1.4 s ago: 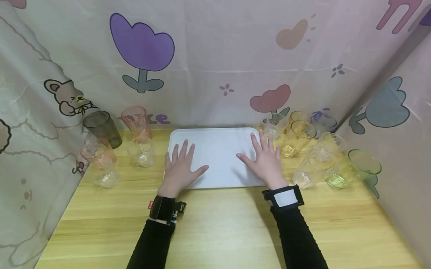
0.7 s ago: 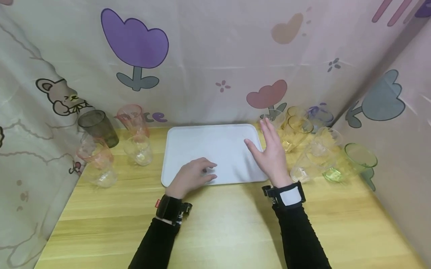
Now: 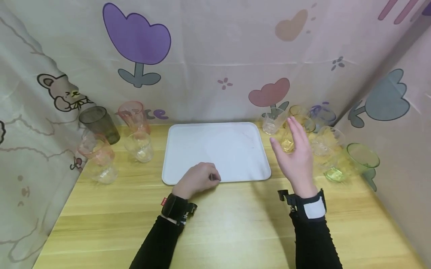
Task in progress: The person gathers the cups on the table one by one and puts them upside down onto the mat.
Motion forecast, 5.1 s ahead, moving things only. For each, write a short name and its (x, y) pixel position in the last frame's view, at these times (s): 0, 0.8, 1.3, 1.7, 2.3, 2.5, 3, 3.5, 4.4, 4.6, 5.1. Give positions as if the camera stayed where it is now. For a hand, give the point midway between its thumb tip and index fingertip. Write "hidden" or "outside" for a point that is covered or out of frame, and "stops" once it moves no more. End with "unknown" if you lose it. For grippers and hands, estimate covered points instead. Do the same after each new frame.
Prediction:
tall clear glass: (315, 158) (315, 158) (315, 158) (315, 158) (311, 163) (310, 160) (283, 147) (246, 145) (220, 145) (219, 144) (209, 137)
left hand: (222, 185) (222, 185) (221, 185) (221, 185) (221, 185) (221, 185) (221, 185) (223, 169) (215, 154) (215, 152) (203, 143)
right hand: (285, 128) (333, 146) (332, 158) (325, 163) (320, 163) (319, 160) (296, 148) (259, 147) (227, 146) (229, 147) (239, 143)

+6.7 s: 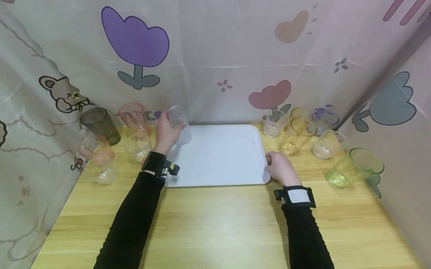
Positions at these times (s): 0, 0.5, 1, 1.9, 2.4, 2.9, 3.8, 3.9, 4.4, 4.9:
left hand: (179, 115) (177, 116) (176, 116) (213, 151) (226, 178) (225, 187) stops
right hand: (272, 163) (271, 163) (272, 162) (272, 162) (271, 163) (272, 163) (287, 136) (295, 134) (314, 132) (311, 137)

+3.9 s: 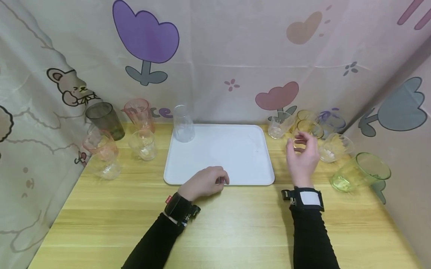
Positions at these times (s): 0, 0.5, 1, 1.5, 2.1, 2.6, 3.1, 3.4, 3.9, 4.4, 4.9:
tall amber glass: (306, 132) (306, 132) (306, 132) (304, 138) (303, 138) (293, 132) (270, 133) (256, 138) (235, 146) (228, 148) (223, 146)
left hand: (228, 188) (228, 187) (227, 188) (227, 187) (228, 188) (227, 188) (228, 187) (230, 172) (226, 156) (226, 156) (221, 152)
right hand: (301, 136) (322, 135) (317, 140) (313, 138) (309, 139) (304, 133) (282, 131) (267, 135) (248, 142) (239, 146) (244, 142)

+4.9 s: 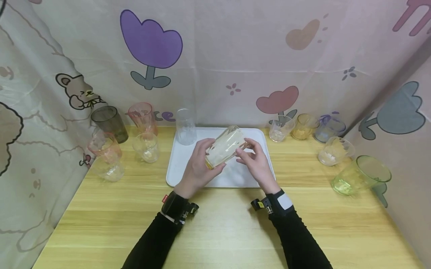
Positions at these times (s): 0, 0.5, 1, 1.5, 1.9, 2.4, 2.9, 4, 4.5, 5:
tall amber glass: (224, 147) (218, 143) (209, 141) (197, 139) (187, 138) (185, 143) stops
left hand: (222, 154) (214, 148) (206, 144) (197, 140) (189, 135) (188, 138) (186, 139) (180, 136) (181, 137) (182, 133)
right hand: (245, 144) (264, 141) (272, 156) (277, 163) (276, 163) (276, 163) (274, 164) stops

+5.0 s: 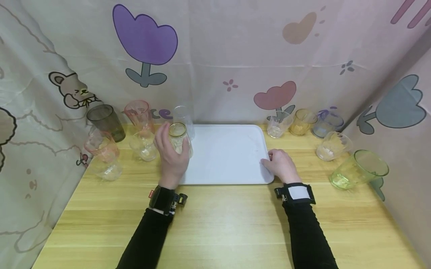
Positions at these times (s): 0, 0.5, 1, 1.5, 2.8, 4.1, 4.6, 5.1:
tall green glass: (358, 170) (358, 170) (358, 170) (358, 170) (358, 170) (358, 170) (356, 168) (360, 159)
left hand: (179, 131) (215, 146) (234, 178) (232, 186) stops
right hand: (270, 158) (270, 156) (270, 156) (269, 156) (386, 141) (375, 166) (364, 165) (367, 158)

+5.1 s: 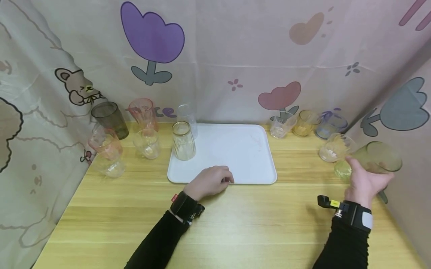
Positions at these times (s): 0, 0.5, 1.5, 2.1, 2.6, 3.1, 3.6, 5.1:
tall green glass: (368, 161) (343, 149) (275, 143) (254, 149) (244, 154) (243, 154) (242, 150) (208, 140)
left hand: (234, 186) (234, 186) (233, 186) (235, 166) (238, 163) (239, 161) (237, 157) (207, 141)
right hand: (372, 160) (355, 144) (283, 138) (266, 144) (257, 148) (252, 147) (259, 144) (280, 168)

